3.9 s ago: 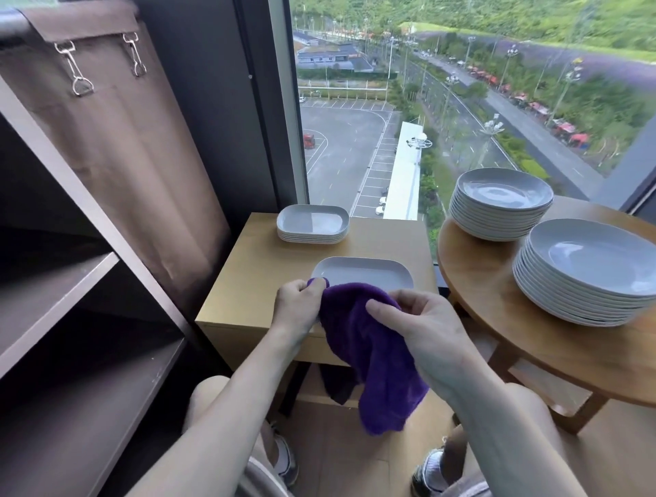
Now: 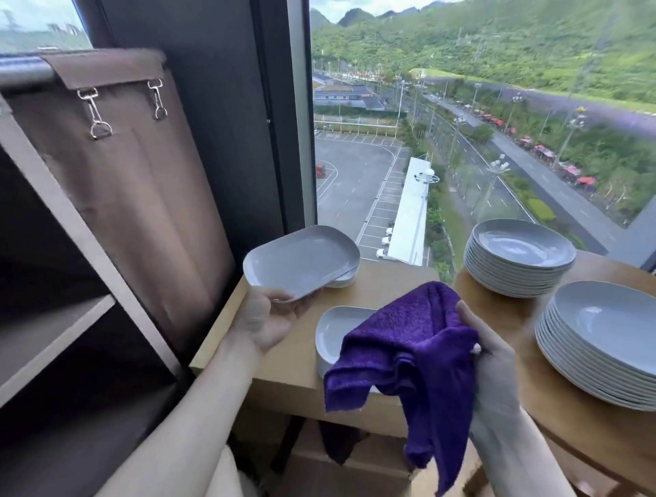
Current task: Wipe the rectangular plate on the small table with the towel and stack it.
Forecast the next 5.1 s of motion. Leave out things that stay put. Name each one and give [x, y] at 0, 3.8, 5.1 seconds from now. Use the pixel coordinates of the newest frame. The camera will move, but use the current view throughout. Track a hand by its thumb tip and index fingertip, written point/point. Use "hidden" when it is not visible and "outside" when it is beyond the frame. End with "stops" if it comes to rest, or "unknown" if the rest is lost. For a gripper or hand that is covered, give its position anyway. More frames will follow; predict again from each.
purple towel: [415, 354] outside outside
right hand: [443, 308]/[414, 314] outside/[414, 450] outside

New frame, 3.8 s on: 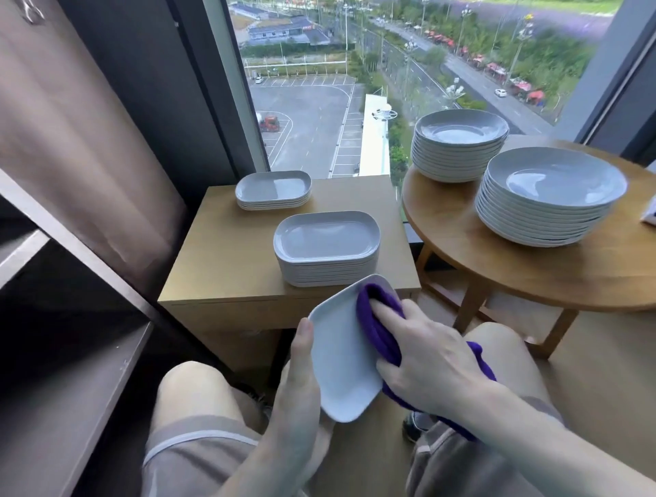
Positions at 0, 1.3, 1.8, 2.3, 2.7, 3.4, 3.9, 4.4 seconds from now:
purple towel: [381, 328] [336, 373] [367, 347] [401, 316] [428, 298] [401, 250] [379, 192] [369, 207]
gray rectangular plate: hidden hidden hidden [334, 302] [324, 229] [328, 239] [331, 244] [331, 244]
right hand: [374, 359]/[367, 297] [342, 410]/[319, 352] [369, 372]/[347, 321] [393, 328]/[385, 276] [412, 304]/[412, 247] [383, 225]/[378, 184] [355, 173]/[346, 152] [346, 194]/[337, 179]

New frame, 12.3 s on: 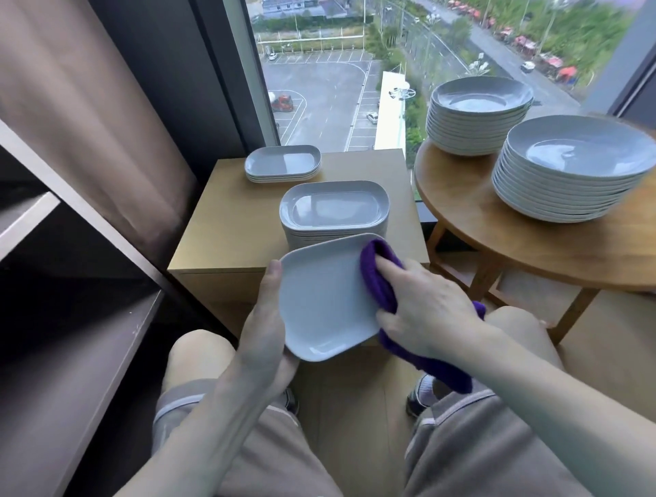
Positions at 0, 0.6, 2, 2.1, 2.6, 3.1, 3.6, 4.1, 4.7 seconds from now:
purple towel: [387, 302] [341, 328] [412, 241] [414, 236] [408, 225] [410, 178] [401, 191] [425, 176] [423, 243]
gray rectangular plate: [333, 296] [345, 294] [330, 195] [329, 198] [334, 200] stops
gray rectangular plate: [282, 161] [282, 161] [282, 161] [282, 161] [282, 161] [282, 161] [283, 160] [267, 136] [272, 164]
left hand: [281, 265]/[310, 271] [273, 266]/[326, 268] [297, 204]/[291, 192] [299, 205]/[294, 196] [301, 200]/[291, 186] [278, 164]/[283, 180] [279, 178]/[283, 177] [256, 130]/[258, 135] [277, 193]/[272, 175]
right hand: [375, 304]/[371, 249] [341, 357]/[326, 299] [393, 212]/[396, 178] [396, 209]/[397, 176] [390, 199]/[387, 164] [386, 155]/[379, 119] [380, 171]/[372, 146] [404, 151]/[397, 115] [408, 222]/[398, 173]

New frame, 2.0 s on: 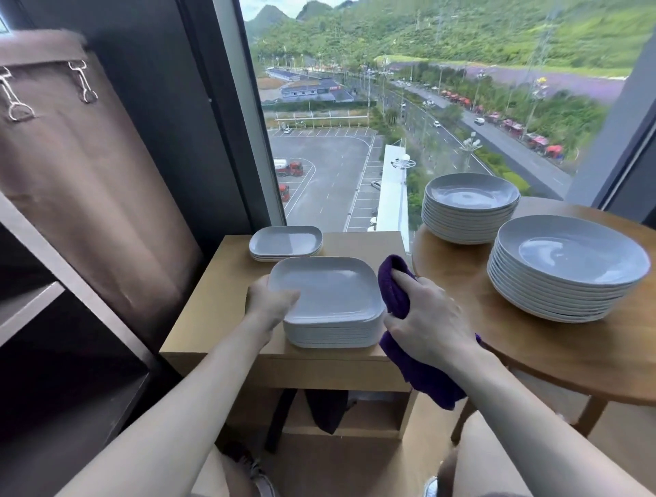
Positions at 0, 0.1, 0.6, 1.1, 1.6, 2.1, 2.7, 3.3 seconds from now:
purple towel: [408, 343] [410, 338] [404, 322] [407, 268] [399, 278] [420, 272] [416, 361] [398, 425]
gray rectangular plate: [286, 241] [286, 241] [286, 241] [286, 241] [286, 241] [272, 222] [272, 261] [309, 365]
left hand: [295, 294]/[290, 281] [297, 294]/[293, 284] [300, 288]/[291, 272] [281, 246]/[284, 261] [281, 257]/[285, 258] [262, 217]/[264, 221] [274, 290]/[271, 272] [292, 409]/[313, 355]
right hand: [388, 312]/[390, 278] [391, 308]/[392, 275] [386, 294]/[383, 259] [383, 246]/[376, 213] [379, 257]/[371, 232] [399, 246]/[392, 213] [400, 337]/[390, 285] [384, 430]/[378, 359]

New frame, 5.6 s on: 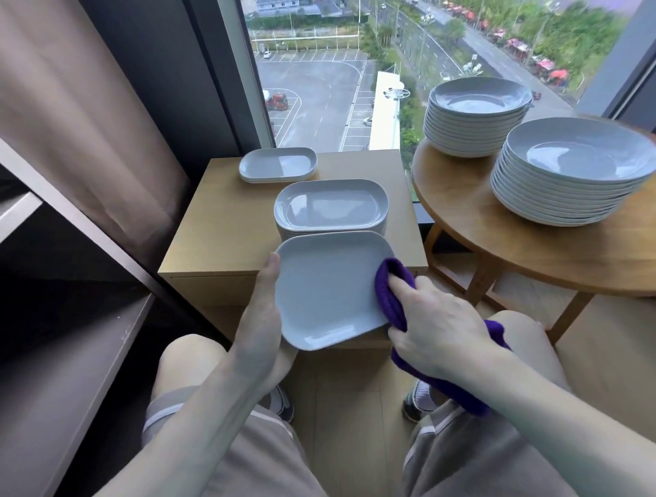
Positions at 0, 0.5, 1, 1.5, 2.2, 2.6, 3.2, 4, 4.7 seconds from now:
purple towel: [398, 313] [333, 347] [393, 317] [342, 337] [355, 348] [359, 315] [369, 342] [392, 310] [377, 303]
gray rectangular plate: hidden [356, 298] [333, 288] [350, 295] [328, 280] [370, 305] [322, 288] [331, 290] [340, 296]
right hand: [384, 316]/[388, 263] [337, 382]/[318, 314] [379, 320]/[382, 264] [345, 372]/[326, 310] [345, 365]/[333, 307] [352, 334]/[338, 273] [355, 354]/[352, 306] [382, 311]/[384, 264] [369, 316]/[369, 261]

